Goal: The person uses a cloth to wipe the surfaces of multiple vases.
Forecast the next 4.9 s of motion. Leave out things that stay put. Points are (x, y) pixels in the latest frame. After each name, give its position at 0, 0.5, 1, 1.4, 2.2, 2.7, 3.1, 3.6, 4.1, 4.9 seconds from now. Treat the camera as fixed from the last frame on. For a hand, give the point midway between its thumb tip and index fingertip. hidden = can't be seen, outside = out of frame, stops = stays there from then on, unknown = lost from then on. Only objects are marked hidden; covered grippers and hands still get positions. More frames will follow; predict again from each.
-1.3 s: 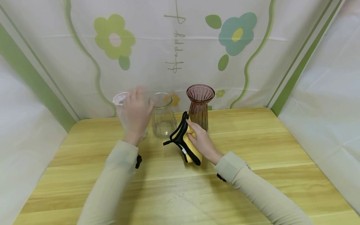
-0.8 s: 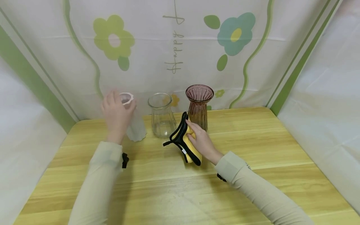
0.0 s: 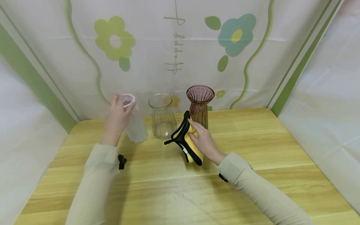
white ribbed vase: (134, 121) (138, 124) (145, 130) (151, 133) (173, 132) (176, 131) stops
yellow cloth with black trim: (186, 141) (187, 139) (185, 139) (180, 141) (182, 141) (184, 141) (185, 142) (187, 149) (190, 156) (187, 145)
left hand: (125, 97) (131, 103) (138, 109) (149, 113) (176, 116) (181, 112) stops
right hand: (188, 127) (188, 125) (186, 125) (180, 127) (186, 131) (190, 130) (190, 131) (191, 137) (190, 143) (191, 132)

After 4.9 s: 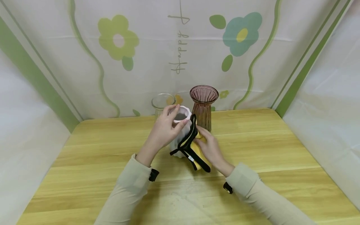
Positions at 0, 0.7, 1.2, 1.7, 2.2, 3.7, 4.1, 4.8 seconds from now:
yellow cloth with black trim: (191, 146) (188, 136) (190, 143) (193, 155) (192, 150) (191, 148) (192, 149) (190, 138)
right hand: (195, 132) (193, 122) (193, 131) (194, 143) (194, 136) (194, 136) (194, 136) (193, 127)

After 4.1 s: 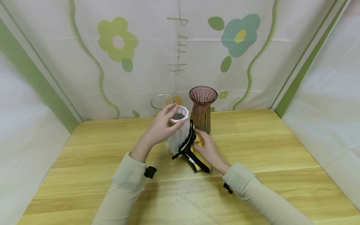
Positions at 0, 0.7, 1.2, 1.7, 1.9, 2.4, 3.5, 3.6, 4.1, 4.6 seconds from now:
yellow cloth with black trim: (191, 149) (189, 139) (191, 150) (188, 142) (187, 140) (189, 143) (189, 140) (189, 139) (191, 148) (190, 147)
right hand: (194, 137) (192, 127) (193, 137) (192, 128) (191, 127) (191, 131) (192, 127) (191, 126) (191, 135) (192, 134)

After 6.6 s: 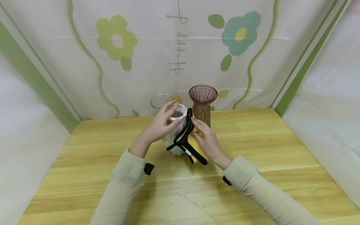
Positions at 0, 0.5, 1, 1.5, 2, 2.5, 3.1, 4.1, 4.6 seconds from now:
yellow cloth with black trim: (187, 139) (190, 151) (189, 143) (188, 142) (190, 150) (188, 138) (188, 144) (188, 144) (187, 139)
right hand: (191, 126) (191, 137) (191, 129) (190, 128) (191, 136) (190, 124) (190, 130) (191, 129) (189, 125)

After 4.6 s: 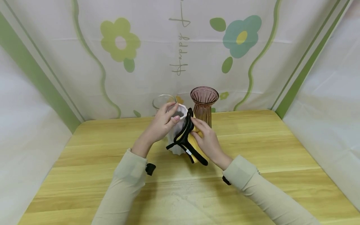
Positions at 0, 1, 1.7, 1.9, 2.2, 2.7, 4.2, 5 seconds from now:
yellow cloth with black trim: (188, 139) (189, 145) (188, 139) (189, 145) (191, 151) (190, 145) (191, 146) (188, 141)
right hand: (191, 126) (192, 132) (191, 126) (192, 131) (192, 137) (192, 130) (192, 132) (193, 128)

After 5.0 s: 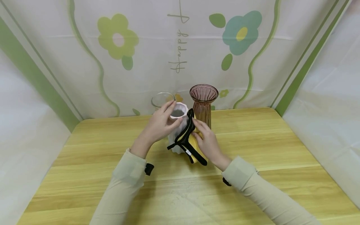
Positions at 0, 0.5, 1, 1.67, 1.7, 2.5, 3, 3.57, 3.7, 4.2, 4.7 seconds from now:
yellow cloth with black trim: (188, 139) (191, 149) (189, 138) (190, 145) (190, 146) (189, 137) (191, 147) (190, 141) (189, 139) (192, 149) (189, 143)
right hand: (192, 126) (192, 134) (192, 124) (192, 130) (192, 131) (191, 123) (192, 132) (192, 127) (192, 124) (192, 134) (192, 127)

